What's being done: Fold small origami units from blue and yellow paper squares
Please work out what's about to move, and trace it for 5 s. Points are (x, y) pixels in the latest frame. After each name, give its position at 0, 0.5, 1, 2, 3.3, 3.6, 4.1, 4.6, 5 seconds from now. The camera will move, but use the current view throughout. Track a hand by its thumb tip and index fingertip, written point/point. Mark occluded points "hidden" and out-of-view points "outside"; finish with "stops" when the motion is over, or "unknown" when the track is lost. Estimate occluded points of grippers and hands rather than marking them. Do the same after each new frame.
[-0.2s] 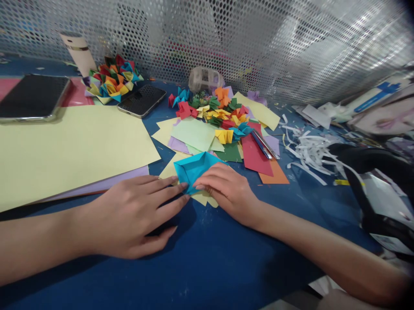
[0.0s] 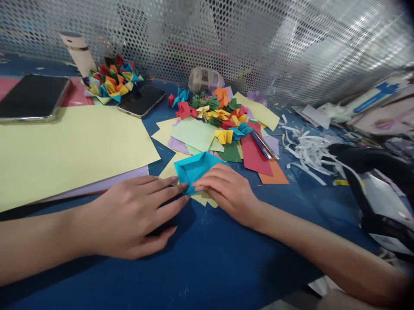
blue origami paper square: (196, 171) (196, 172) (195, 172) (199, 172) (198, 181) stops
left hand: (173, 224)/(190, 203) (173, 224)/(190, 204) (173, 224)/(190, 202) (178, 235)/(194, 197) (174, 240)/(200, 210) (175, 239)/(200, 210) (175, 240)/(200, 212) (175, 239)/(201, 212) (173, 231)/(190, 201)
right hand: (201, 188)/(193, 190) (200, 188)/(198, 192) (194, 186)/(194, 179) (228, 165)/(210, 165) (204, 200)/(208, 199) (202, 201)/(208, 197) (217, 204)/(213, 207) (222, 207)/(232, 215) (208, 206)/(208, 200)

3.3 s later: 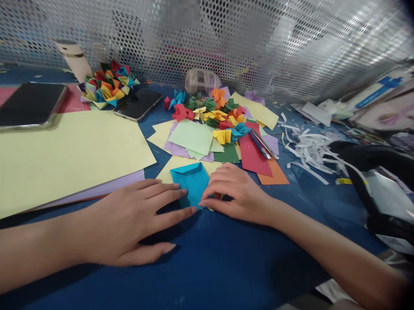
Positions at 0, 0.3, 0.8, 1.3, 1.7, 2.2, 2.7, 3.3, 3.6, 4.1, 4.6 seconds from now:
left hand: (169, 245)/(196, 213) (170, 245)/(196, 213) (171, 245)/(197, 215) (171, 244)/(197, 215) (169, 236)/(185, 204) (169, 237)/(181, 211) (168, 237)/(187, 207) stops
right hand: (200, 203)/(204, 201) (197, 204)/(204, 200) (213, 208)/(209, 210) (218, 210)/(229, 217) (204, 209)/(204, 203) (198, 191)/(203, 190) (197, 189)/(202, 186) (218, 179)/(205, 169) (219, 181)/(201, 174) (207, 187)/(202, 184) (207, 188)/(202, 185)

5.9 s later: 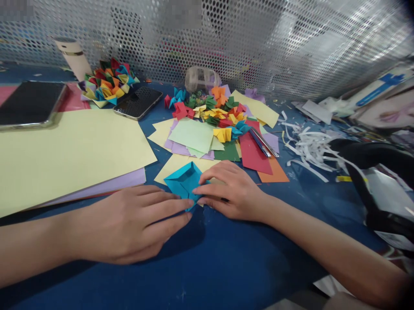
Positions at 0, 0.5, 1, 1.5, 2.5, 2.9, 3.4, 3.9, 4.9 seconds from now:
blue origami paper square: (186, 184) (180, 196) (177, 197) (176, 197) (177, 197) (184, 189) (186, 184) stops
left hand: (168, 231)/(190, 220) (175, 213)/(185, 200) (177, 214)/(181, 211) (179, 213)/(182, 213) (177, 209)/(180, 219) (166, 212)/(182, 211) (167, 217)/(184, 207) (169, 209)/(182, 198) (170, 213)/(185, 203)
right hand: (200, 200)/(196, 193) (209, 200)/(201, 207) (204, 198)/(195, 203) (205, 199)/(194, 203) (203, 202)/(195, 205) (207, 202)/(195, 206) (197, 205)/(189, 194) (195, 205)/(188, 195) (195, 193)/(195, 190)

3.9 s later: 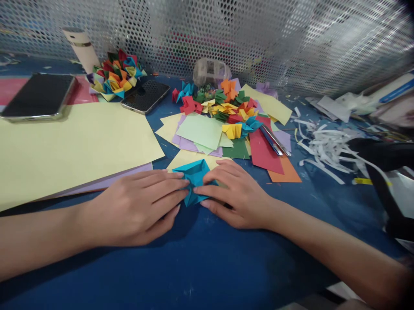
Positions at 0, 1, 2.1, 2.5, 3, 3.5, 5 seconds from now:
blue origami paper square: (193, 181) (193, 179) (195, 179) (196, 179) (210, 156) (201, 174) (198, 181)
left hand: (177, 206)/(191, 195) (178, 210)/(193, 201) (182, 215)/(195, 202) (177, 215)/(195, 203) (172, 212)/(203, 208) (175, 207)/(192, 184) (180, 217)/(198, 204)
right hand: (204, 203)/(196, 192) (203, 191)/(203, 187) (220, 190)/(212, 189) (217, 201)/(212, 196) (235, 159)/(225, 160) (213, 192)/(210, 186) (208, 200)/(211, 194)

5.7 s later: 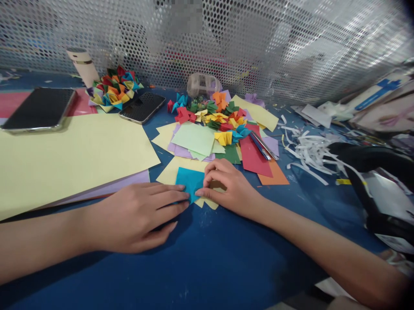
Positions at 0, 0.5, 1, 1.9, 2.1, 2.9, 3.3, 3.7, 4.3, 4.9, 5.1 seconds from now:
left hand: (174, 222)/(192, 208) (174, 221)/(192, 208) (174, 220)/(196, 208) (179, 233)/(195, 207) (178, 234)/(195, 208) (176, 223)/(194, 203) (176, 229)/(197, 213) stops
right hand: (194, 194)/(206, 191) (194, 194)/(205, 188) (192, 191)/(205, 189) (198, 186)/(203, 181) (203, 184)/(202, 175) (212, 192)/(204, 192) (215, 202)/(205, 205) (210, 200)/(206, 202) (203, 207)/(201, 205) (194, 204)/(197, 200) (193, 206)/(200, 190)

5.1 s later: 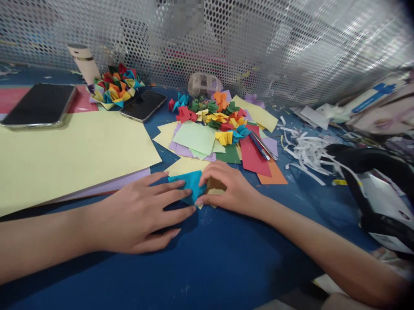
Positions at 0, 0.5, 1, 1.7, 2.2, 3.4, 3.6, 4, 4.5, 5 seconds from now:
blue origami paper square: (188, 187) (187, 187) (186, 187) (187, 187) (187, 186) (189, 187) (189, 187) (189, 187) (190, 188) (198, 174)
left hand: (176, 227)/(195, 214) (174, 226)/(194, 215) (175, 227)/(192, 215) (181, 232)/(198, 212) (181, 232)/(197, 211) (178, 225)/(203, 208) (180, 229)/(202, 211) (181, 230)/(202, 212) (181, 234)/(204, 211) (179, 218)/(197, 186)
right hand: (194, 205)/(201, 189) (195, 200)/(201, 191) (189, 197)/(199, 192) (195, 191)/(202, 187) (192, 193)/(202, 188) (193, 192)/(199, 178) (192, 191)/(199, 175) (197, 182)/(198, 171) (216, 175)/(199, 171) (217, 180)/(211, 184)

